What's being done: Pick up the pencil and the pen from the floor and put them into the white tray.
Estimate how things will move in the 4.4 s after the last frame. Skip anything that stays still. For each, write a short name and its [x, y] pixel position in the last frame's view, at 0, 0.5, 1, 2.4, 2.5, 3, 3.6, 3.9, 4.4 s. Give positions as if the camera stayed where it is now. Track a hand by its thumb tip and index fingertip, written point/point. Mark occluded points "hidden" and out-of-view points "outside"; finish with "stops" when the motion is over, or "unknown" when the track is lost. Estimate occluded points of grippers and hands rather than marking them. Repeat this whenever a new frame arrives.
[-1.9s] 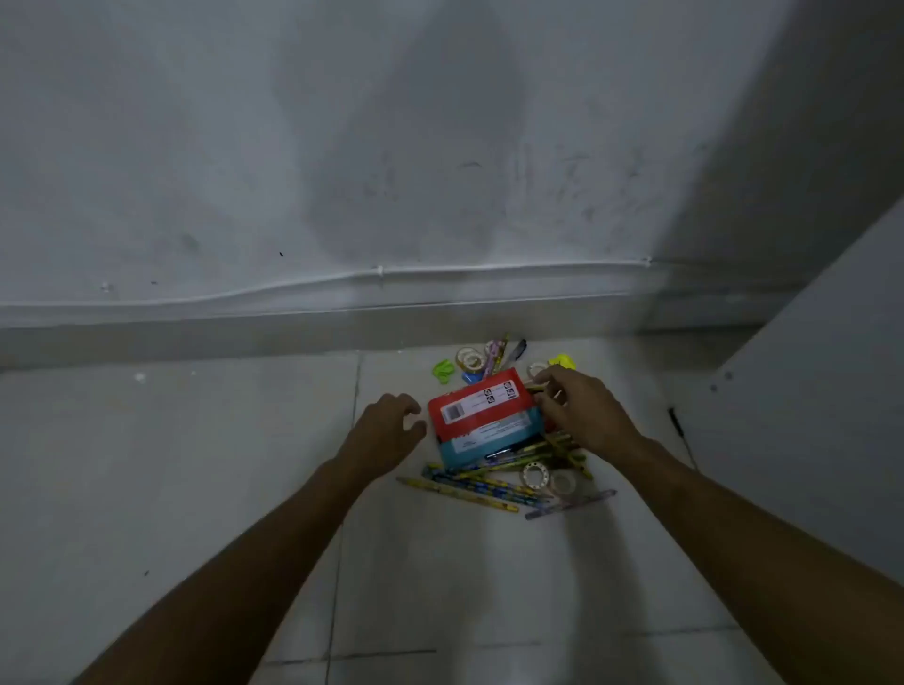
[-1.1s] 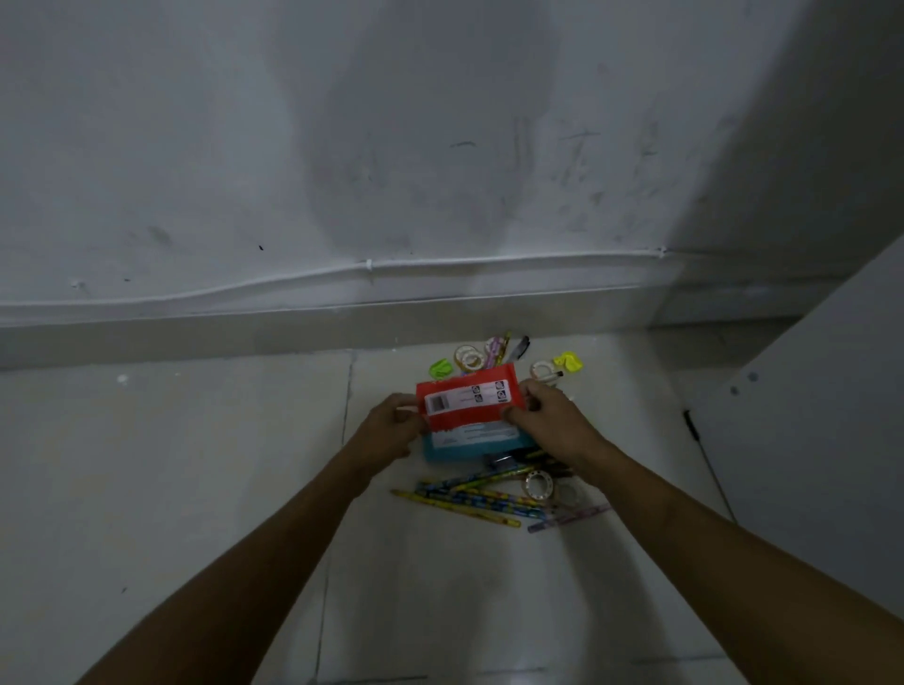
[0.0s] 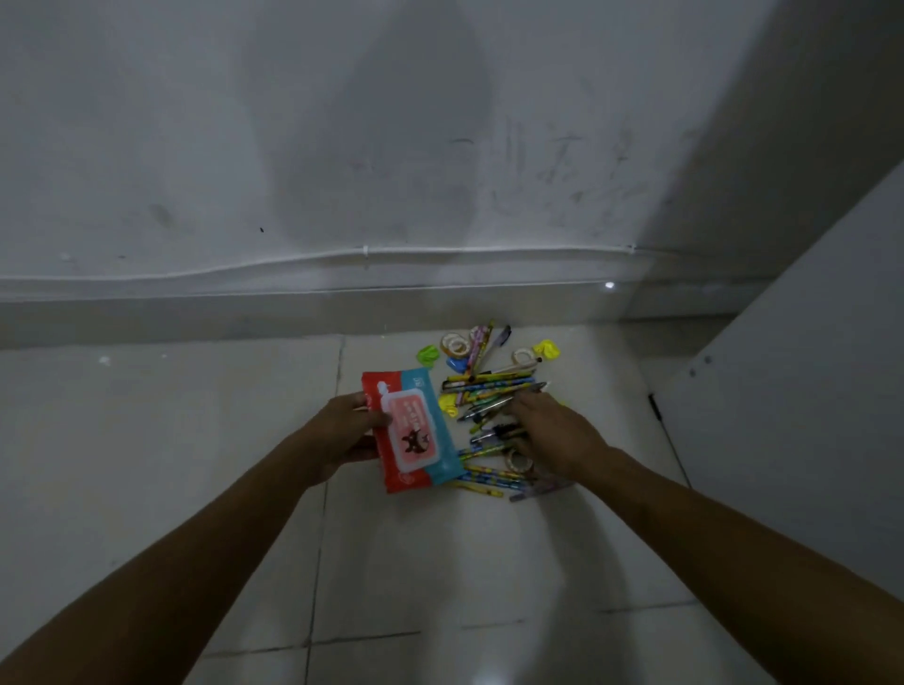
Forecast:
red and blue wet wipes pack: [411, 429] [427, 448] [417, 430] [396, 428] [391, 433] [345, 437] [354, 429] [355, 440] [355, 440]
bunch of yellow and blue pencils and pens: [494, 381] [494, 381] [475, 383] [506, 386] [499, 407] [458, 438] [463, 422] [525, 420] [549, 446]
yellow-green pencil: hidden hidden [488, 503] [498, 555] stops
purple pen: [534, 493] [534, 493] [572, 531] [581, 557] stops
left hand: [391, 416]/[398, 407] [407, 434]/[412, 420] [395, 420]/[401, 412] [369, 415]/[367, 411] [363, 414]/[362, 415] [320, 402]/[326, 419] [386, 440]/[384, 420] [456, 478]/[472, 439] [455, 479]/[472, 452]
right hand: [514, 435]/[504, 407] [492, 448]/[485, 422] [499, 398]/[495, 360] [505, 410]/[515, 404] [495, 429]/[504, 426] [460, 453]/[462, 440] [461, 436]/[464, 438] [504, 434]/[515, 451] [524, 433]/[526, 464]

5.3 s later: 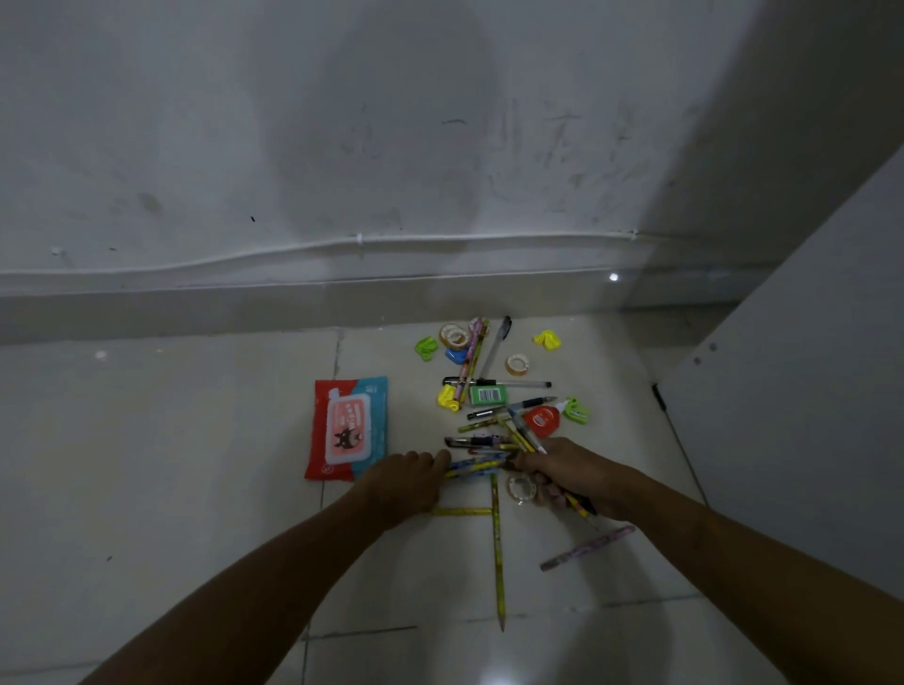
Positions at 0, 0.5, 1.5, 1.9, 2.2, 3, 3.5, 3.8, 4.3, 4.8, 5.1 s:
bunch of yellow and blue pencils and pens: [541, 455] [541, 401] [558, 369] [550, 374] [524, 358] [484, 428] [500, 409] [504, 456] [486, 561] [485, 437] [624, 218]
small bunch of blue patterned pencils: [477, 465] [470, 386] [555, 413] hidden hidden hidden hidden hidden hidden hidden hidden
yellow pencil: [460, 511] [460, 511] [460, 511] [460, 511] [460, 511] [460, 511] [460, 511] [460, 511] [430, 505] [396, 393] [479, 169]
left hand: [436, 485]/[441, 449] [472, 413]/[473, 430] [529, 405]/[539, 404] [469, 370]/[501, 388] [447, 360]/[490, 367] [438, 303]/[482, 328] [419, 297]/[457, 320] [436, 477]/[436, 467] [398, 499]/[404, 484] [385, 413]/[398, 412] [464, 242]/[485, 225]
right hand: [511, 459]/[533, 472] [501, 394]/[499, 402] [531, 355]/[523, 375] [539, 334]/[544, 347] [500, 323]/[512, 353] [461, 449]/[500, 448] [478, 433]/[517, 438] [510, 485]/[519, 480] [509, 539]/[475, 521] [484, 463]/[501, 467] [589, 215]/[582, 245]

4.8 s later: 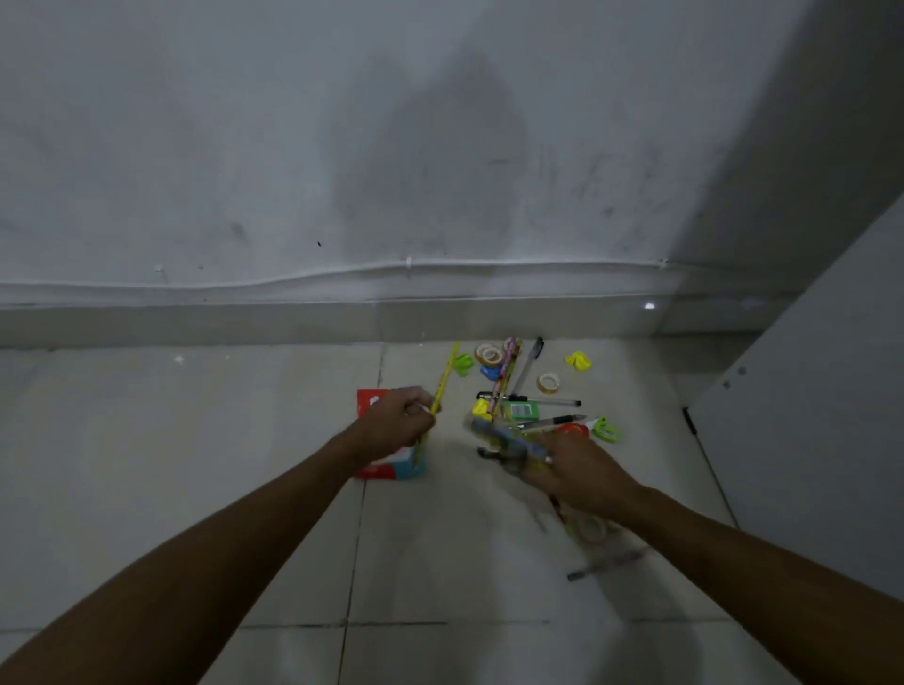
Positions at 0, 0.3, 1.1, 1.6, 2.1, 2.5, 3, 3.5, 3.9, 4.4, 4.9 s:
bunch of yellow and blue pencils and pens: [517, 445] [648, 246] hidden hidden hidden hidden hidden hidden hidden hidden hidden
yellow pencil: [439, 395] [528, 184] hidden hidden hidden hidden hidden hidden hidden hidden hidden
left hand: [425, 417]/[438, 416] [505, 265]/[524, 251] unknown
right hand: [515, 469]/[531, 473] [616, 244]/[609, 269] unknown

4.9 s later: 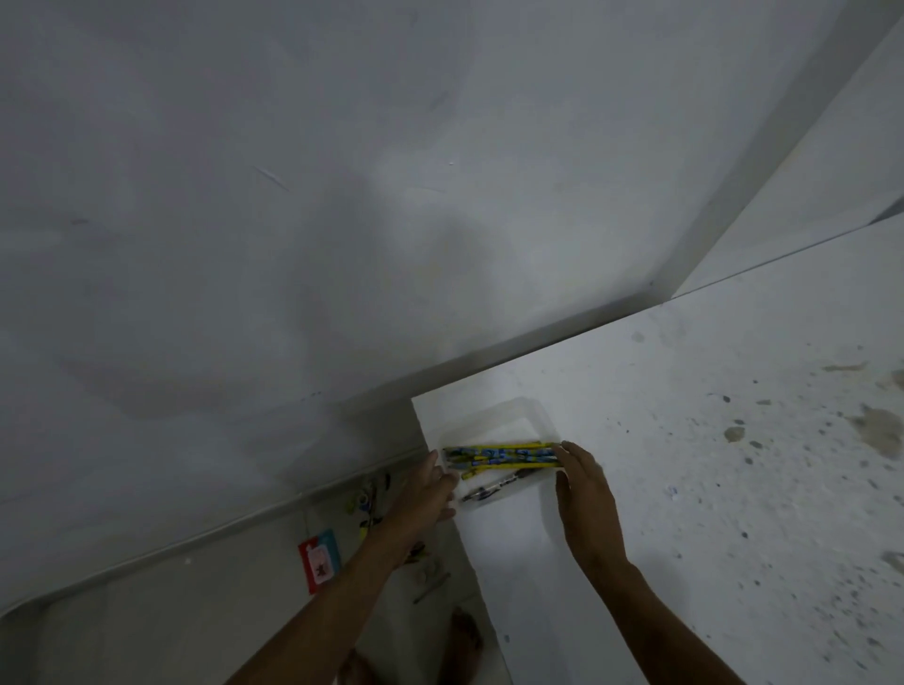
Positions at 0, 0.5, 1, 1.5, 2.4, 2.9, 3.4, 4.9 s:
bunch of yellow and blue pencils and pens: [503, 459] [500, 459] [495, 458] [495, 455] [494, 454] [496, 454] [491, 449] [476, 447]
left hand: [453, 474]/[442, 453] [454, 476]/[435, 450] [454, 482]/[435, 448] [458, 482]/[435, 445] [460, 495]/[440, 452] [460, 493]/[439, 450] [456, 491]/[438, 447] [450, 493]/[428, 449]
right hand: [566, 478]/[559, 448] [533, 463]/[530, 447] [533, 457]/[531, 455] [537, 435]/[526, 426] [546, 461]/[537, 456] [549, 470]/[539, 461] [539, 454]/[530, 426] [477, 475]/[472, 452]

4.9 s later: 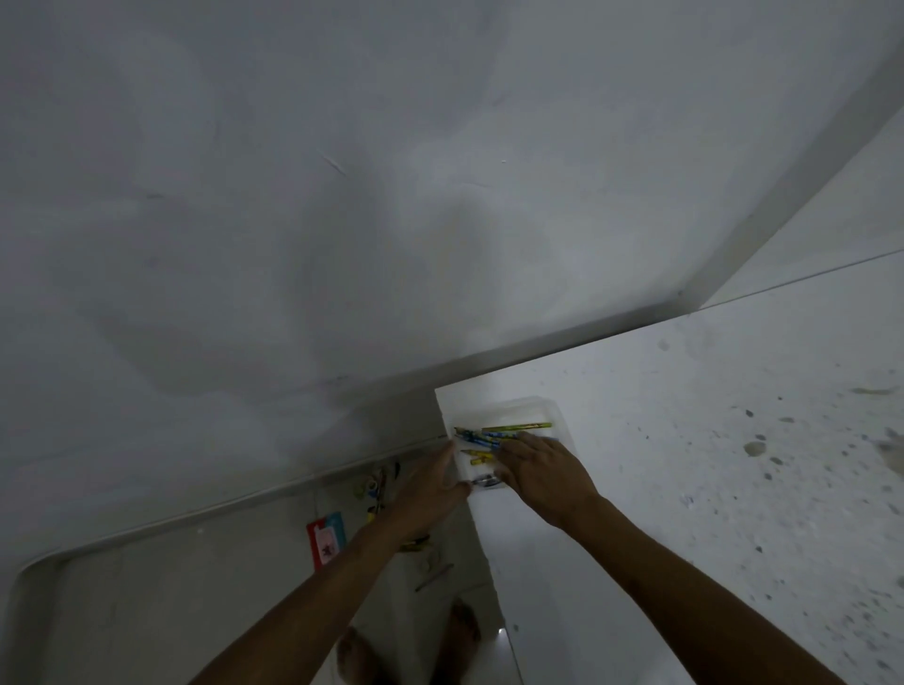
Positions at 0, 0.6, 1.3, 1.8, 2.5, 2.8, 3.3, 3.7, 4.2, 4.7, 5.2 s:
purple pen: [434, 576] [434, 576] [434, 576] [434, 576] [434, 576] [425, 583] [424, 551] hidden hidden hidden hidden
bunch of pink and black pens with yellow pencils: hidden hidden [406, 543] [406, 543] [406, 543] [406, 543] [406, 543] [403, 548] [401, 556] [399, 561] [395, 563]
left hand: [471, 483]/[451, 439] [413, 512]/[418, 468] [265, 604]/[270, 569] [344, 581]/[344, 564] [396, 561]/[395, 547] [400, 557]/[402, 543] [400, 562]/[402, 545] [397, 565]/[398, 549] [392, 565]/[395, 556] [391, 563]/[392, 559] [389, 567]/[387, 562]
right hand: [498, 467]/[493, 446] [448, 500]/[444, 474] [314, 571]/[303, 560] [376, 551]/[369, 546] [417, 583]/[414, 577] [424, 590]/[424, 587] [418, 559]/[422, 559] [414, 553]/[410, 542] [408, 559]/[406, 547] [404, 557]/[404, 553] [400, 565]/[402, 565]

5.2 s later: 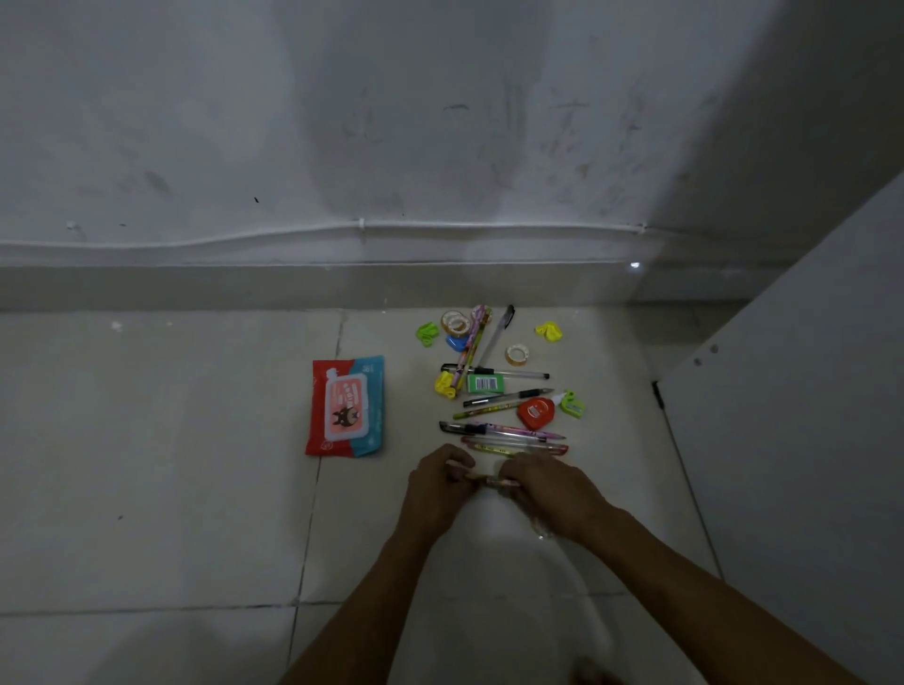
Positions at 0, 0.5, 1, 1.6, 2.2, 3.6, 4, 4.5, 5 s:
bunch of pink and black pens with yellow pencils: [487, 479] [526, 427] [486, 435] [502, 443] [560, 415] [546, 433] [540, 428] [561, 417] [574, 415]
black pen and yellow-green pencil pair: [501, 403] [501, 403] [501, 403] [501, 403] [501, 403] [499, 427] [513, 410] [547, 408] hidden
left hand: [474, 481]/[472, 468] [469, 458]/[469, 440] [448, 443]/[445, 419] [447, 442]/[457, 427] [451, 430]/[465, 422] [483, 444]/[476, 438] [504, 432]/[502, 444] [495, 423]/[506, 435] [486, 422]/[479, 403]
right hand: [504, 483]/[503, 488] [536, 435]/[530, 429] [495, 452]/[500, 425] [503, 460]/[518, 444] [541, 404]/[534, 431] [521, 430]/[526, 453] [511, 400]/[509, 419] [545, 396]/[534, 400] [549, 415]/[563, 429]

